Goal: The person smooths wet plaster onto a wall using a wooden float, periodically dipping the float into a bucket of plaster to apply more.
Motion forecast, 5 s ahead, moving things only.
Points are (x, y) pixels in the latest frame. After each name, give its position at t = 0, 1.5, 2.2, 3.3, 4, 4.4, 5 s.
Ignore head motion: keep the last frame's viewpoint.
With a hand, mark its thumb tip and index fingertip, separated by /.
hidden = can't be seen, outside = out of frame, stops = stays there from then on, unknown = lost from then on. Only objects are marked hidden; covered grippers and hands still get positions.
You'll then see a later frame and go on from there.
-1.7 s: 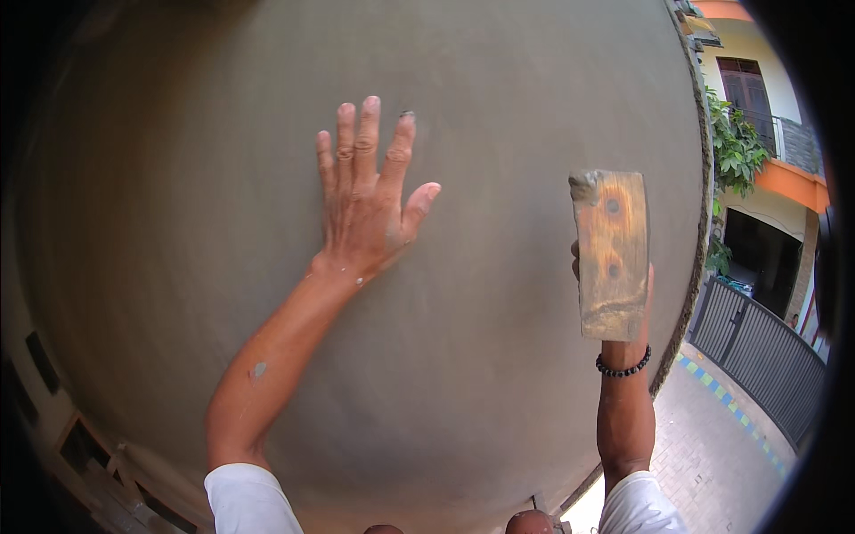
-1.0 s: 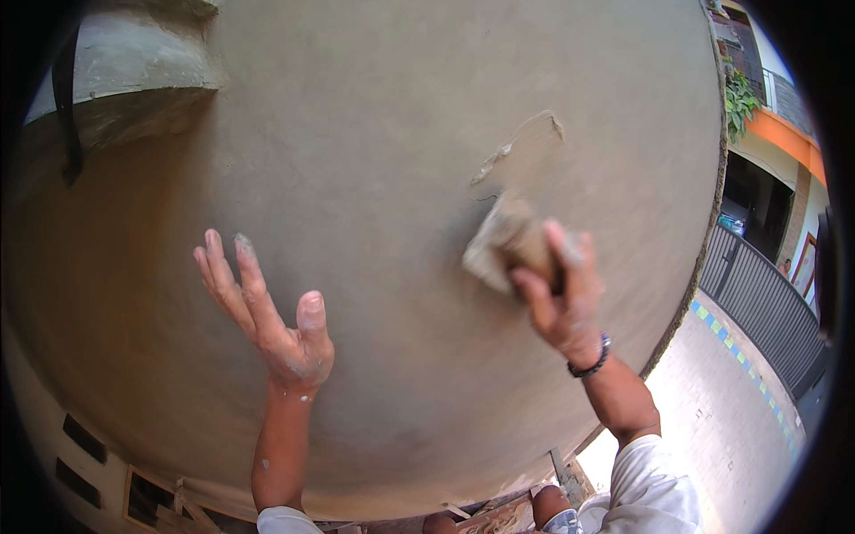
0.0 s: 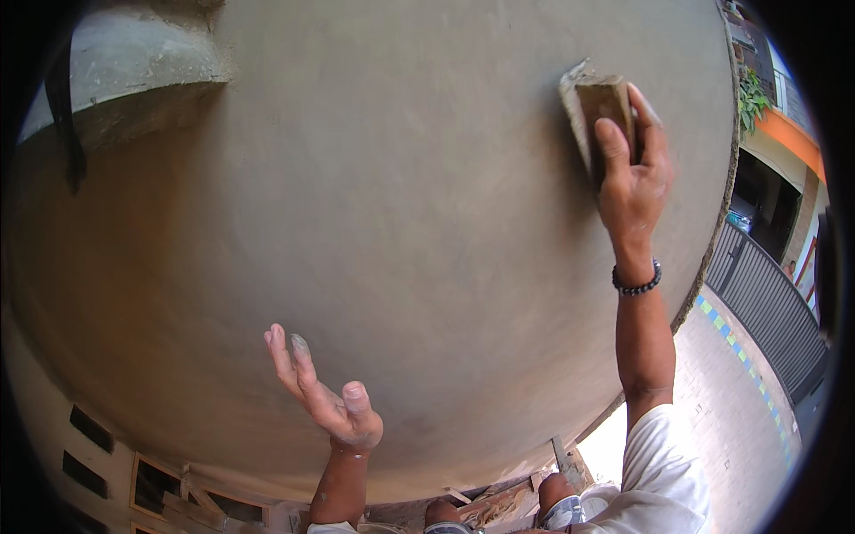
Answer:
wooden plastering float: (597, 120) (529, 231) (670, 197) (596, 209) (506, 228) (684, 185) (657, 185)
left hand: (345, 384)/(292, 337) (409, 342)/(356, 275) (389, 336)/(339, 266) (407, 365)/(380, 306) (401, 385)/(378, 323) (391, 392)/(369, 336) (444, 388)/(428, 338)
right hand: (590, 134)/(617, 96) (526, 267)/(535, 196) (651, 209)/(671, 184) (597, 251)/(590, 209) (502, 273)/(515, 198) (672, 209)/(688, 182) (660, 200)/(676, 182)

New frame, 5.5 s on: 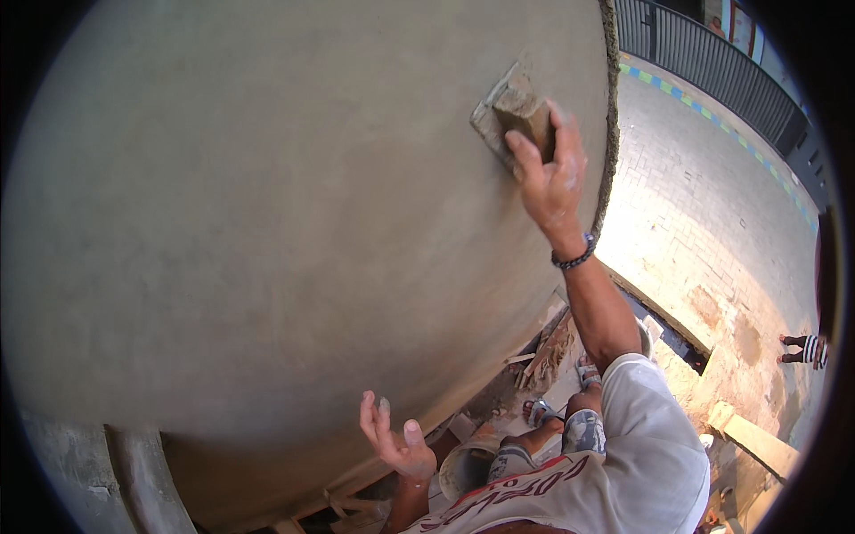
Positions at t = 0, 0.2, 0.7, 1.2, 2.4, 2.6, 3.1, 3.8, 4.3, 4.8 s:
wooden plastering float: (517, 117) (483, 166) (502, 131) (488, 159) (411, 167) (548, 109) (514, 178) (529, 147) (539, 88) (408, 220)
left hand: (410, 422)/(384, 398) (417, 418)/(389, 394) (421, 427)/(399, 402) (411, 423)/(391, 399) (260, 412)/(207, 423) (247, 413)/(192, 427) (247, 397)/(192, 419) (245, 390)/(192, 419) (246, 397)/(193, 423) (246, 400)/(193, 423)
right hand: (515, 143)/(534, 109) (488, 172)/(508, 135) (477, 148)/(516, 120) (449, 186)/(484, 152) (402, 215)/(416, 153) (508, 99)/(534, 98) (494, 156)/(517, 146) (521, 119)/(547, 127) (516, 83)/(538, 75) (404, 247)/(428, 194)

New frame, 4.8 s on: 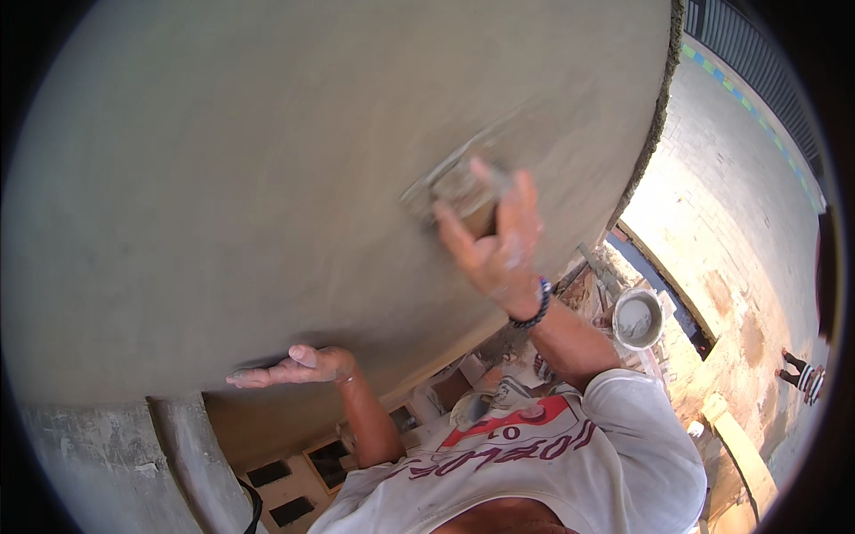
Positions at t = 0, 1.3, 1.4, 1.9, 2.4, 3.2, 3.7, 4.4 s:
wooden plastering float: (464, 180) (430, 276) (444, 196) (385, 269) (383, 288) (497, 137) (574, 90) (518, 46)
left hand: (287, 348)/(232, 374) (355, 399)/(301, 409) (384, 395)/(330, 406) (477, 350)/(439, 360) (511, 331)/(477, 338) (530, 313)/(510, 324) (517, 290)/(502, 298) (511, 305)/(492, 310)
right hand: (457, 206)/(487, 159) (434, 282)/(419, 261) (427, 229)/(429, 199) (375, 282)/(380, 261) (377, 301)/(370, 287) (460, 166)/(477, 122) (563, 99)/(583, 60) (504, 51)/outside

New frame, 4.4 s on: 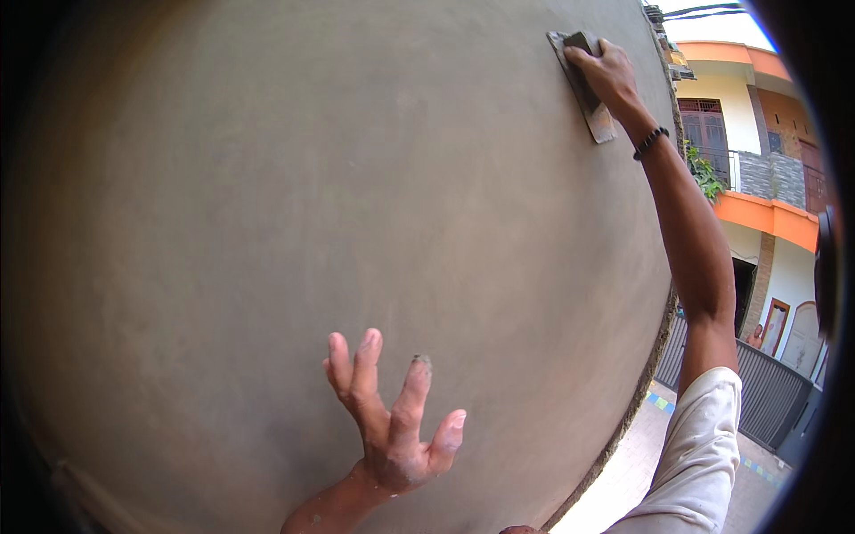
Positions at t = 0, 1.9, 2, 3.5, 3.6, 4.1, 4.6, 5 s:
wooden plastering float: (583, 83) outside outside (150, 247) (153, 266) (293, 90) (268, 228) (358, 205)
left hand: (457, 409)/(426, 356) (370, 410)/(305, 376) (377, 408)/(315, 373) (332, 416)/(262, 398) (332, 413)/(262, 393) (215, 265)/(160, 240) (214, 268)/(172, 248) (346, 362)/(304, 327)
right hand: (575, 40)/(592, 45) outside outside (160, 182)/(168, 157) (148, 244)/(151, 224) (258, 83)/(282, 60) (272, 237)/(263, 221) (368, 211)/(373, 197)

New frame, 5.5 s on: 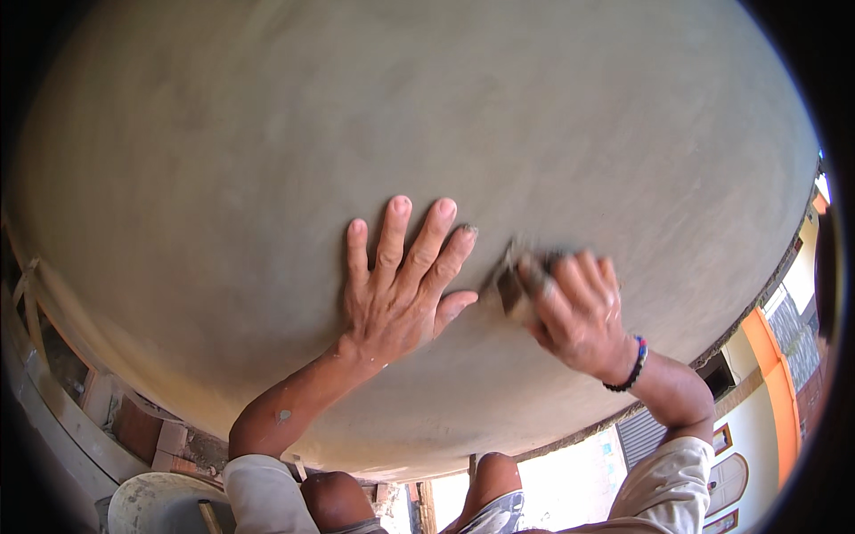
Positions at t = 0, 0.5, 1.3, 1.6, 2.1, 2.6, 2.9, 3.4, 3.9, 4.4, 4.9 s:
wooden plastering float: (528, 283) (506, 263) (477, 331) (566, 183) (644, 204) (699, 245) (601, 347) (667, 329) (684, 342) (711, 312) (719, 306)
left hand: (470, 300)/(466, 228) (386, 286)/(300, 212) (332, 276)/(254, 229) (338, 267)/(269, 227) (441, 238)/(380, 173) (582, 215)/(589, 142) (613, 263)/(638, 206) (655, 295)/(689, 266) (669, 304)/(698, 277) (674, 311)/(701, 288) (672, 305)/(698, 276)
right hand: (538, 306)/(534, 279) (524, 281)/(519, 254) (478, 353)/(472, 337) (561, 211)/(578, 194) (637, 222)/(659, 215) (701, 236)/(710, 243) (593, 362)/(615, 338) (658, 331)/(675, 323) (695, 329)/(694, 334) (726, 300)/(723, 306) (733, 296)/(732, 301)

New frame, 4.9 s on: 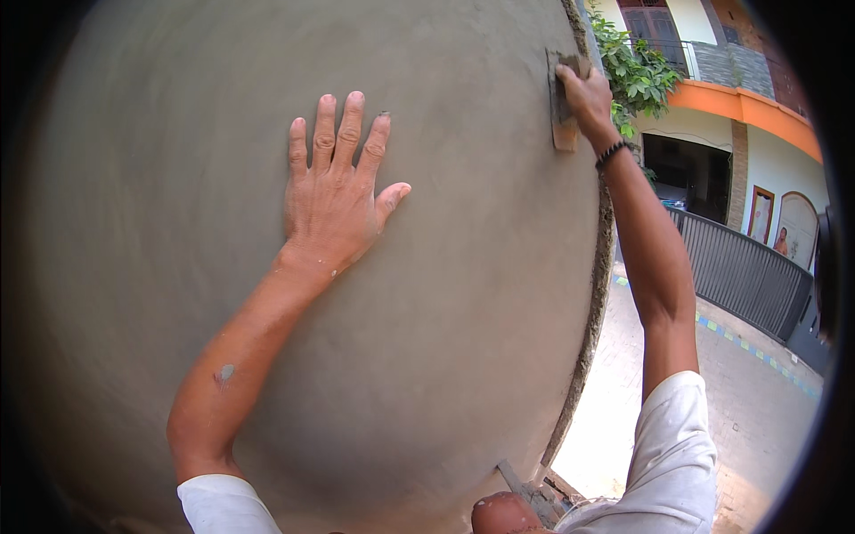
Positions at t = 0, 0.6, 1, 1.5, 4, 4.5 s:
wooden plastering float: (565, 96) (467, 128) (540, 117) (575, 61) outside outside
right hand: (559, 67)/(574, 74) (454, 112)/(480, 101) (525, 88)/(545, 97) (561, 32)/(580, 44) outside outside

